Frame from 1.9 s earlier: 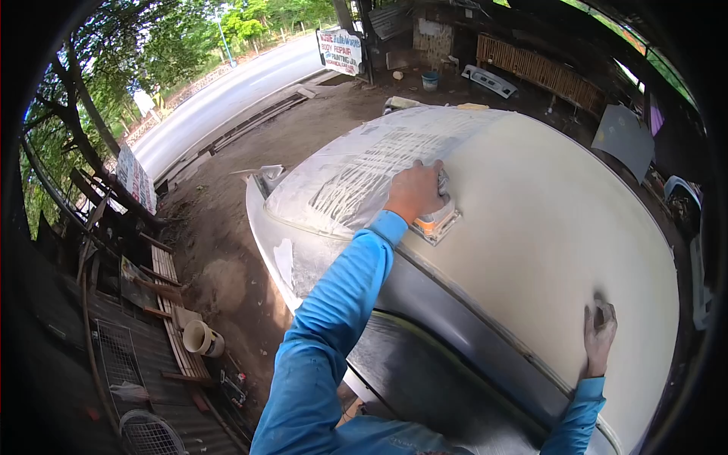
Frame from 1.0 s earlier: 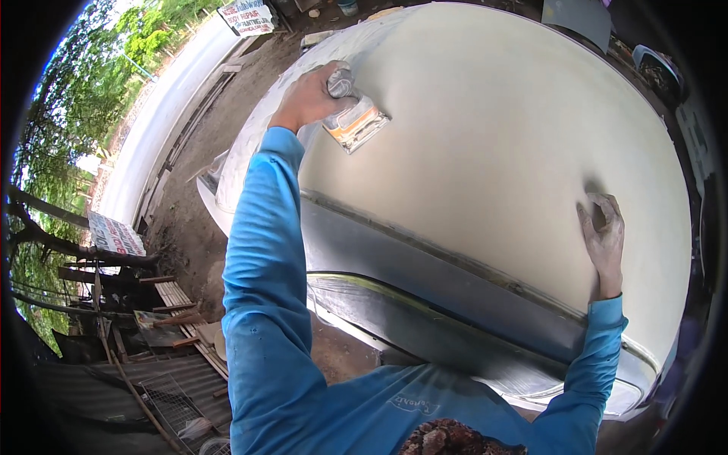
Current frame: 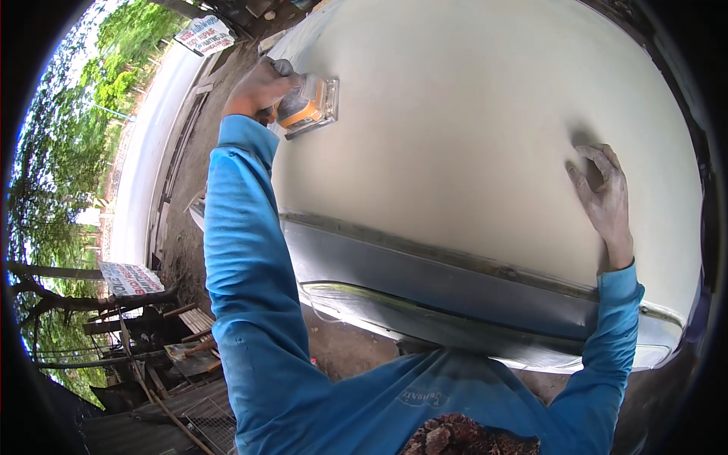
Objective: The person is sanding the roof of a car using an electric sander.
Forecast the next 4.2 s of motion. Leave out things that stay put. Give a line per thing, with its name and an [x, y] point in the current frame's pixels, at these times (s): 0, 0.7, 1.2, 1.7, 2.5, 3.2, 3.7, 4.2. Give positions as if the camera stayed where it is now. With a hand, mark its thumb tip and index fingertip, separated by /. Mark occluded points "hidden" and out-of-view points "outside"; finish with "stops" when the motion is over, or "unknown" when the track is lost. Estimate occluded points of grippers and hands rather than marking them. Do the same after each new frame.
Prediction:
orange and grey electric sander: [301, 104] [282, 133] [298, 98] [263, 162] [295, 118] [313, 131] [281, 150] [292, 156]
left hand: [292, 77]/[277, 69] [273, 106]/[263, 113] [292, 66]/[286, 73] [251, 131]/[245, 137] [285, 93]/[273, 99] [300, 106]/[285, 113] [276, 127]/[257, 127] [284, 132]/[263, 127]
right hand: [574, 171]/[582, 151] [568, 167]/[576, 147] [564, 173]/[576, 150] [564, 166]/[574, 147] [563, 170]/[573, 146] [562, 167]/[575, 147] stops

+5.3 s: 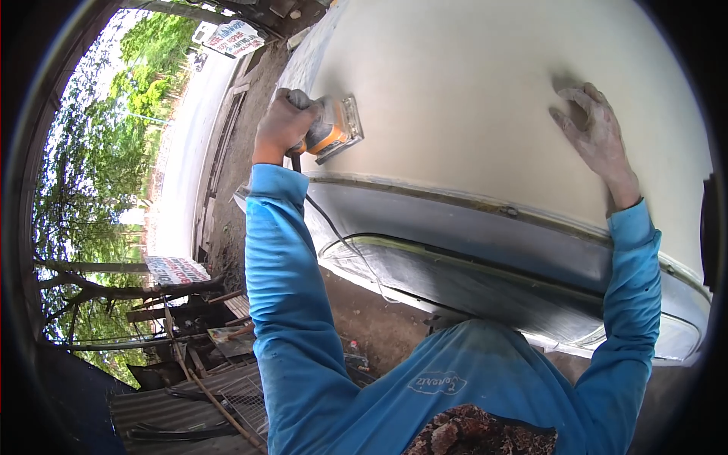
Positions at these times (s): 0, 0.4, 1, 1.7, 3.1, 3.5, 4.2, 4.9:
orange and grey electric sander: [328, 126] [359, 95] [323, 99] [348, 71] [328, 61] [393, 40] [340, 44] [373, 15]
left hand: [320, 106]/[296, 100] [352, 74]/[324, 62] [317, 81]/[298, 73] [348, 51]/[326, 38] [313, 51]/[313, 49] [389, 12]/[367, 4] [333, 23]/[322, 15] outside
right hand: [564, 113]/[570, 91] [566, 120]/[570, 97] [563, 119]/[568, 96] [572, 118]/[574, 99] [572, 128]/[574, 105] [574, 134]/[576, 111] [573, 136]/[575, 110] [581, 152]/[579, 122]

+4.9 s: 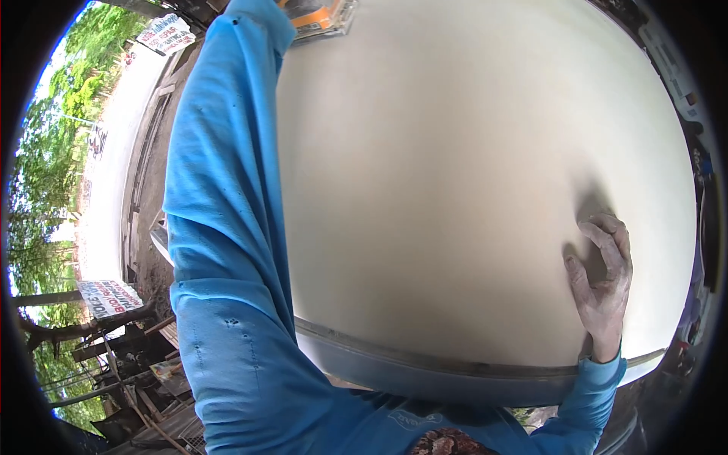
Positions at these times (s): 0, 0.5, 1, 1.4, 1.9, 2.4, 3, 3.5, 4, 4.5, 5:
orange and grey electric sander: [316, 15] [277, 32] [283, 33] [268, 45] [247, 70] [242, 79] [243, 79] [239, 84] [238, 82] [248, 97] [389, 51]
left hand: outside [260, 22]/[266, 16] [277, 12]/outside [270, 19]/[261, 12] [249, 42]/[239, 36] [240, 57]/[231, 40] [235, 62]/[223, 47] [230, 64]/[217, 51] [222, 63]/[205, 49] [231, 71]/[204, 50] [387, 11]/outside
right hand: [579, 262]/[590, 230] [587, 260]/[593, 224] [591, 250]/[597, 224] [589, 257]/[595, 225] [586, 254]/[592, 224] [597, 234]/[603, 206] [616, 195]/[618, 169] [630, 151]/[631, 132] [636, 97]/[635, 83] [639, 90]/[636, 76] [636, 86]/[636, 71]

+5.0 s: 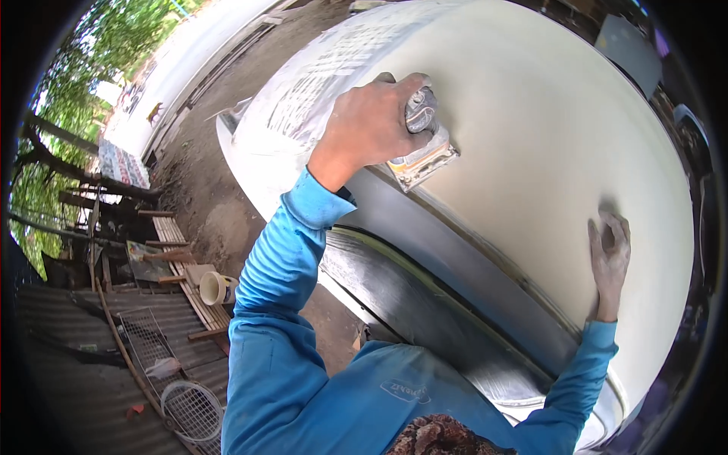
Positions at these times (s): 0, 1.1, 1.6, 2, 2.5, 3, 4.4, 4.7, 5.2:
orange and grey electric sander: [422, 148] [407, 105] [410, 49] [490, 58] [574, 145] [626, 244] [519, 207] [579, 164] [594, 132]
left hand: [428, 133]/[421, 83] [410, 84]/[402, 53] [414, 31]/[408, 15] [503, 36]/[500, 31] [586, 104]/[591, 89] [517, 151]/[528, 121] [347, 173]/[346, 157] [383, 124]/[380, 107] [391, 121]/[390, 106]
right hand: [597, 226]/[605, 216] [580, 235]/[592, 223] [573, 247]/[588, 230] [565, 252]/[581, 234] [572, 260]/[601, 240] [619, 295]/[656, 296] [528, 203]/[543, 154] [583, 145]/[602, 118] [593, 112]/[604, 97]

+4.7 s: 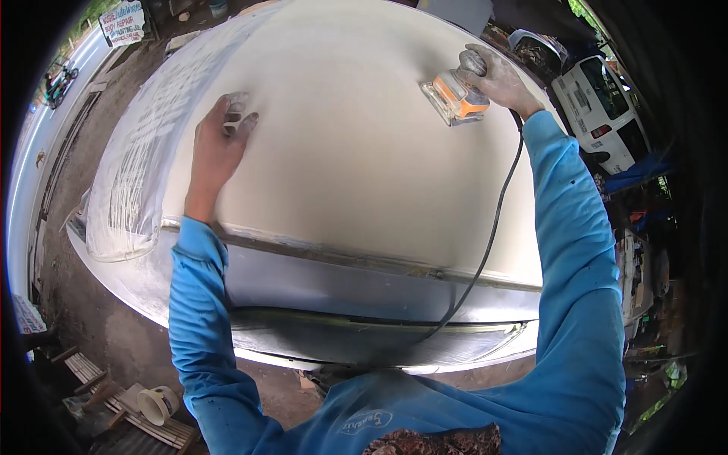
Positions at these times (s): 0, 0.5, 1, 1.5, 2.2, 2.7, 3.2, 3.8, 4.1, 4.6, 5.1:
orange and grey electric sander: [457, 93] [458, 65] [400, 98] [405, 70] [383, 94] [370, 90] [388, 49] [373, 62] [365, 69] [351, 82] hidden
left hand: [251, 120]/[242, 103] [257, 115]/[251, 100] [257, 113]/[250, 97] [266, 117]/[260, 95] [266, 115]/[258, 93] [267, 120]/[259, 96] [266, 122]/[258, 94] [411, 149]/[395, 75] [413, 112]/[373, 88] [393, 17]/[375, 19] [353, 162]/[327, 116]
right hand: [460, 74]/[470, 47] [454, 47]/[461, 32] [400, 74]/[403, 55] [401, 46]/[405, 28] [377, 66]/[378, 42] [367, 63]/[369, 42] [377, 28]/[393, 17] [340, 180]/[322, 132] [339, 147]/[330, 115] [340, 57]/[343, 40] [291, 203]/[295, 193]

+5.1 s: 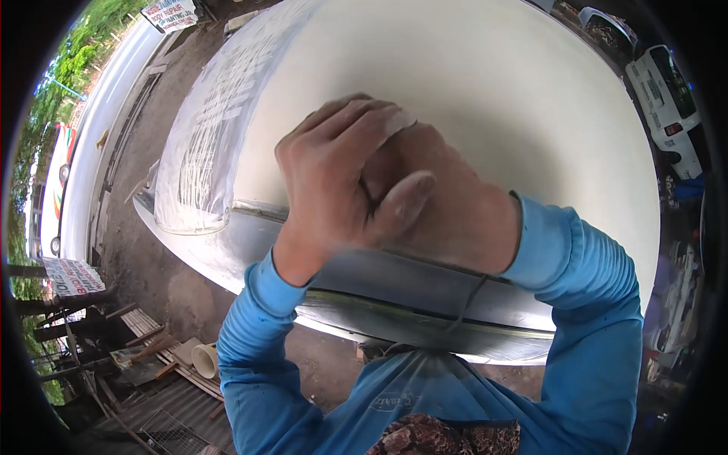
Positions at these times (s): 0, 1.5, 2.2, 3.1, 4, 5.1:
orange and grey electric sander: hidden hidden [365, 36] hidden [340, 34] hidden
left hand: [429, 165]/[400, 111] [299, 110]/[305, 86] outside [265, 189]/[262, 150] outside [228, 161]/[234, 128]
right hand: [362, 203]/[367, 191] [309, 168]/[314, 161] [353, 20]/[365, 10] [276, 228]/[276, 222] [311, 36]/[313, 25] [284, 198]/[288, 197]

